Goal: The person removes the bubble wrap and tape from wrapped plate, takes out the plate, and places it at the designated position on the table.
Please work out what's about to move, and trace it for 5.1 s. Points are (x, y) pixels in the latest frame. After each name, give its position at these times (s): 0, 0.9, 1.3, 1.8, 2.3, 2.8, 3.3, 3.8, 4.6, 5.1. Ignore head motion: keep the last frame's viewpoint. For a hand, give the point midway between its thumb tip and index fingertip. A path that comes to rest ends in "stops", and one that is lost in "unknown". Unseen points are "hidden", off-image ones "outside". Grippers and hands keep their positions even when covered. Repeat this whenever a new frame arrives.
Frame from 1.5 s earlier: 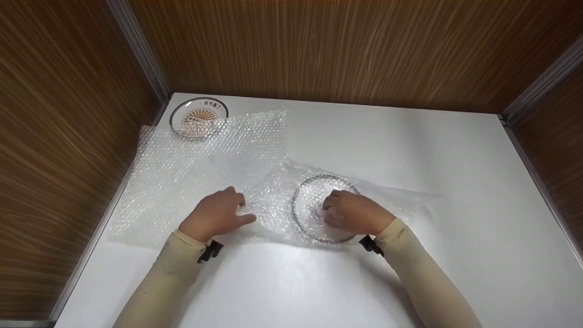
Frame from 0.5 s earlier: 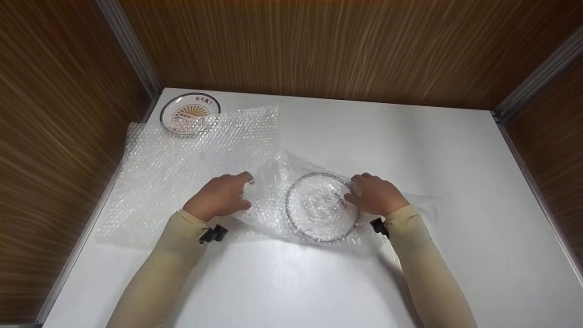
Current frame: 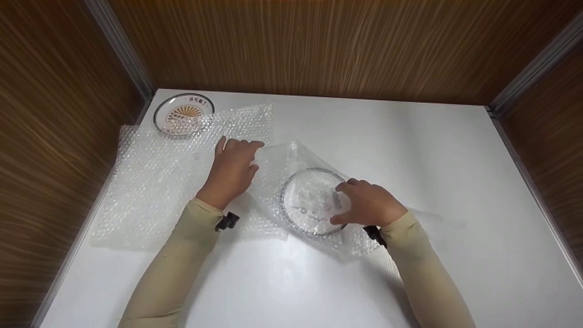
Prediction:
clear bubble wrap sheet: (318, 200) (315, 202) (313, 201) (317, 199) (318, 199) (317, 199) (319, 199) (321, 198) (332, 199) (334, 201)
left hand: (264, 154) (266, 209) (274, 181) (308, 192) (316, 214) stops
right hand: (338, 203) (344, 205) (350, 209) (350, 204) (344, 209) (351, 196) (352, 192) (358, 182) (405, 164) (416, 177)

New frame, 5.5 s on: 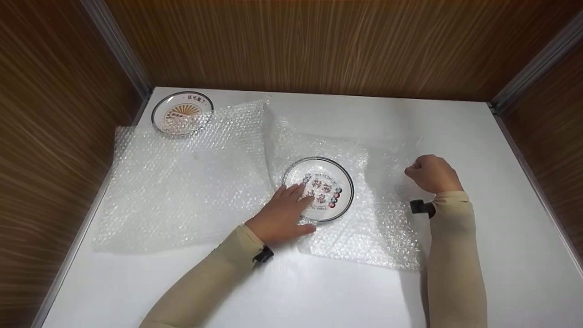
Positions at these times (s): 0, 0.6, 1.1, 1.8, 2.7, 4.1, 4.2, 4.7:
clear bubble wrap sheet: (337, 197) (338, 196) (336, 197) (335, 197) (333, 196) (324, 195) (323, 196) (318, 195)
right hand: (416, 173) (417, 155) (375, 179) stops

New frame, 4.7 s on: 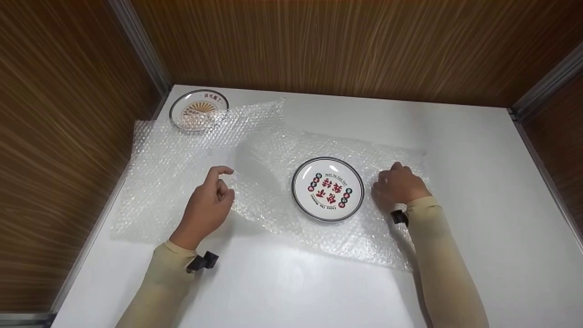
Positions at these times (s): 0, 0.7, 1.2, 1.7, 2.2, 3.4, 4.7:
left hand: (238, 179) (245, 199) (243, 164) (242, 168) (240, 160) (232, 171) (276, 190)
right hand: (383, 183) (385, 177) (426, 173) (431, 180) (431, 172) (417, 166) (353, 168)

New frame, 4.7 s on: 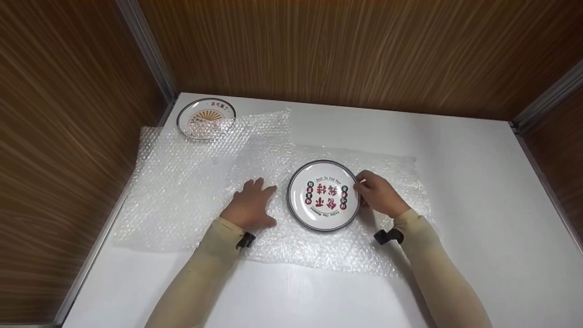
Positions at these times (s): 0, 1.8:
white plate with red characters: (324, 195) (324, 125)

